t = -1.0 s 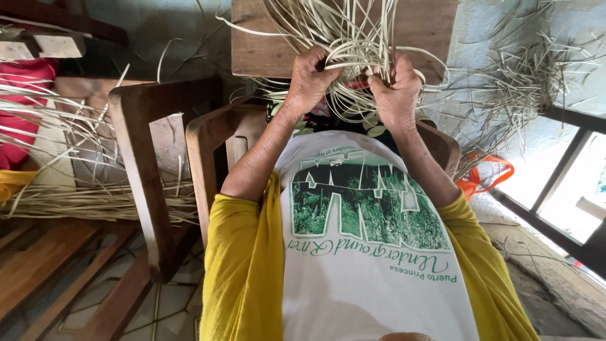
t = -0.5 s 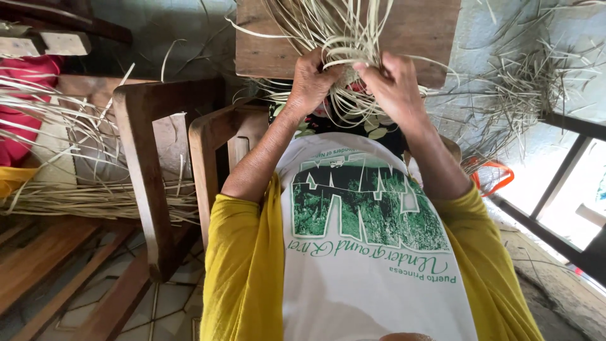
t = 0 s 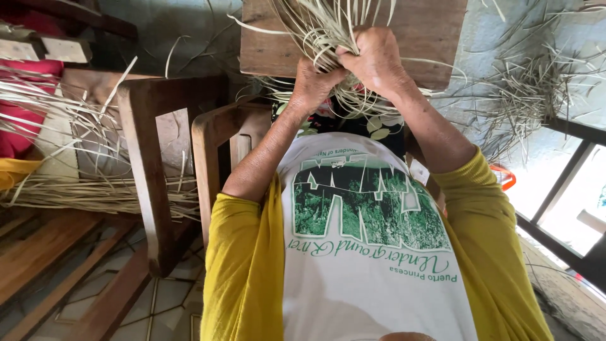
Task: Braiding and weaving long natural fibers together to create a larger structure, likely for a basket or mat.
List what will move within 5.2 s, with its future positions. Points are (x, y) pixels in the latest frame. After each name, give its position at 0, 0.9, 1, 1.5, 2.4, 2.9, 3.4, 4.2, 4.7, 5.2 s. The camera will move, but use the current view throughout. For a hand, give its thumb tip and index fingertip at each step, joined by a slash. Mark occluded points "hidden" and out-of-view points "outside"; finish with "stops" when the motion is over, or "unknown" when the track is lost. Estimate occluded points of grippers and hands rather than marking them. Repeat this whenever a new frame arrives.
bundle of pale weaving fibers: (333, 49) (344, 56) (343, 56) (344, 59) (344, 59) (347, 62) (350, 64) (345, 60) (335, 49) (342, 69)
left hand: (346, 68)/(345, 72) (341, 60)/(346, 64) (340, 60)/(347, 60) (346, 70)/(345, 77) (336, 69)/(338, 72) (330, 76)/(337, 69) (347, 72)/(351, 64) (336, 68)/(340, 71) stops
right hand: (339, 53)/(341, 53) (353, 77)/(351, 74) (352, 79)/(350, 76) (351, 80)/(348, 82) (344, 86)/(344, 89) (351, 81)/(353, 80) (351, 90)/(352, 94) (346, 59)/(348, 54) (337, 48)/(340, 39) (340, 90)/(340, 90)

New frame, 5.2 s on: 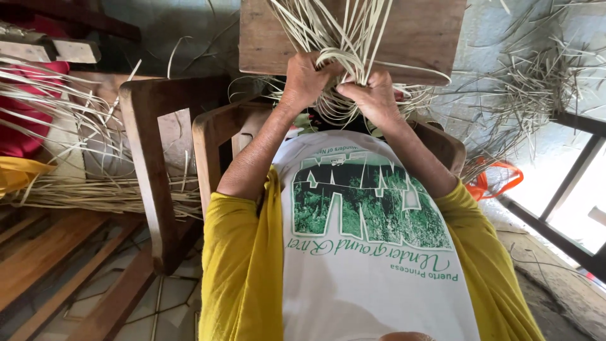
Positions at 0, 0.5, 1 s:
bundle of pale weaving fibers: (341, 64) (340, 62) (336, 53)
left hand: (338, 62)/(338, 65) (325, 48)/(327, 48) (316, 57)/(322, 48)
right hand: (339, 85)/(339, 85) (409, 89)/(412, 83) (436, 123)/(424, 128)

